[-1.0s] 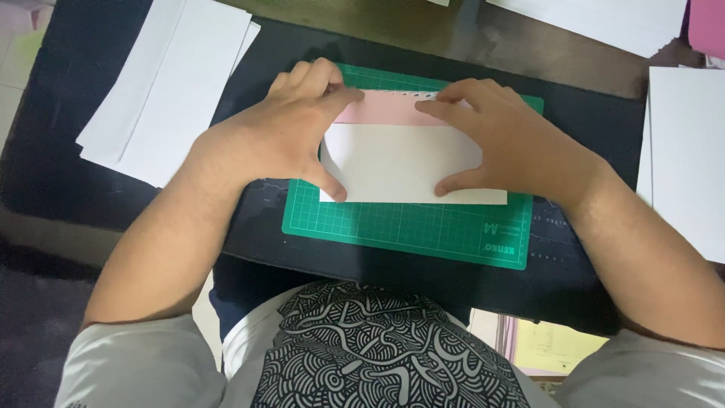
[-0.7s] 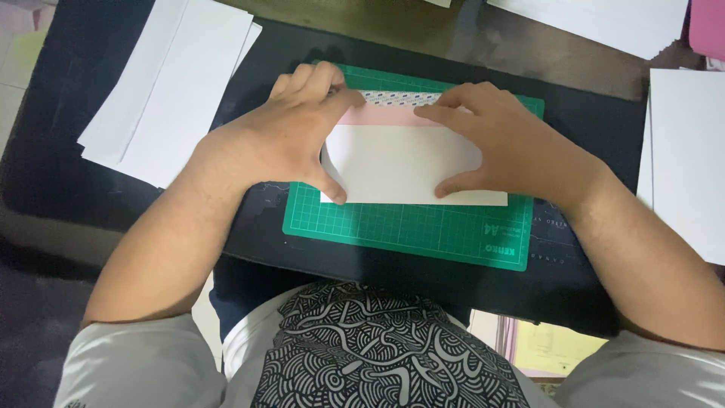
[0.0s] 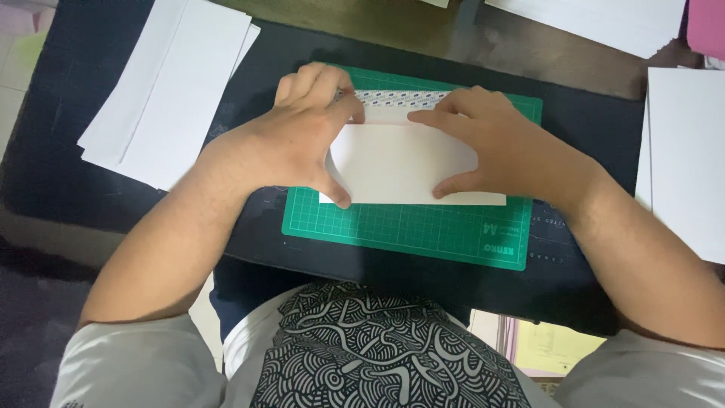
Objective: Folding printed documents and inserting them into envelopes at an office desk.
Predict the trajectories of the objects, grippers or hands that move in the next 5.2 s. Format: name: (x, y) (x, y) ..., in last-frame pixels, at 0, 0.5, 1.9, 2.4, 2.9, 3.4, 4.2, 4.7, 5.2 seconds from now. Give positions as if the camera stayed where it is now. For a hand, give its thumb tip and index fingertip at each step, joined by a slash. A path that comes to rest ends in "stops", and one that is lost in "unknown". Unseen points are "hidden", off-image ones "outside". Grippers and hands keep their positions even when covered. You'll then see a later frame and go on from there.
white envelope: (411, 156) (415, 159) (416, 160) (415, 163) stops
left hand: (342, 214)/(357, 126) (354, 208)/(358, 131) (366, 136)/(359, 136) (368, 154)/(380, 96) (367, 160)/(391, 95) (388, 192)/(398, 147) (385, 201)/(396, 142) (346, 149)/(356, 132) (330, 135)/(328, 132)
right hand: (439, 195)/(410, 119) (454, 211)/(421, 113) (452, 173)/(433, 98) (453, 151)/(441, 83) (453, 152)/(438, 92) (454, 157)/(418, 151) (482, 152)/(449, 141) (518, 137)/(523, 164) (499, 130)/(515, 147)

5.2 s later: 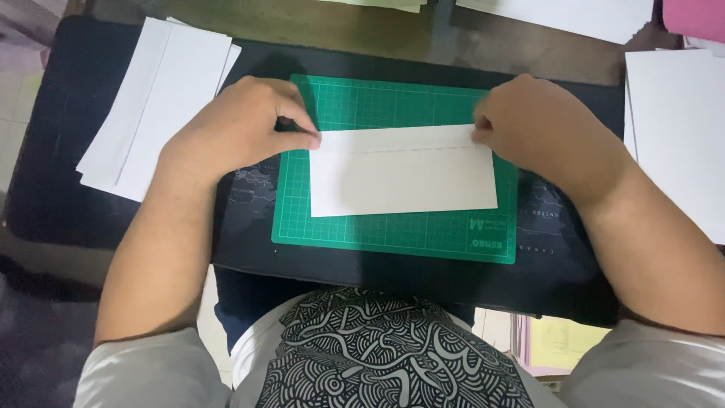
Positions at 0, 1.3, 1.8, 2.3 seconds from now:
white envelope: (403, 170) (401, 219) (505, 106) (591, 12)
left hand: (315, 144)/(314, 142) (316, 129)/(314, 93) (305, 121)/(306, 85) (305, 121)/(306, 83)
right hand: (482, 128)/(499, 144) (424, 257)/(365, 238) (693, 11)/(696, 14) (582, 38)/(572, 7)

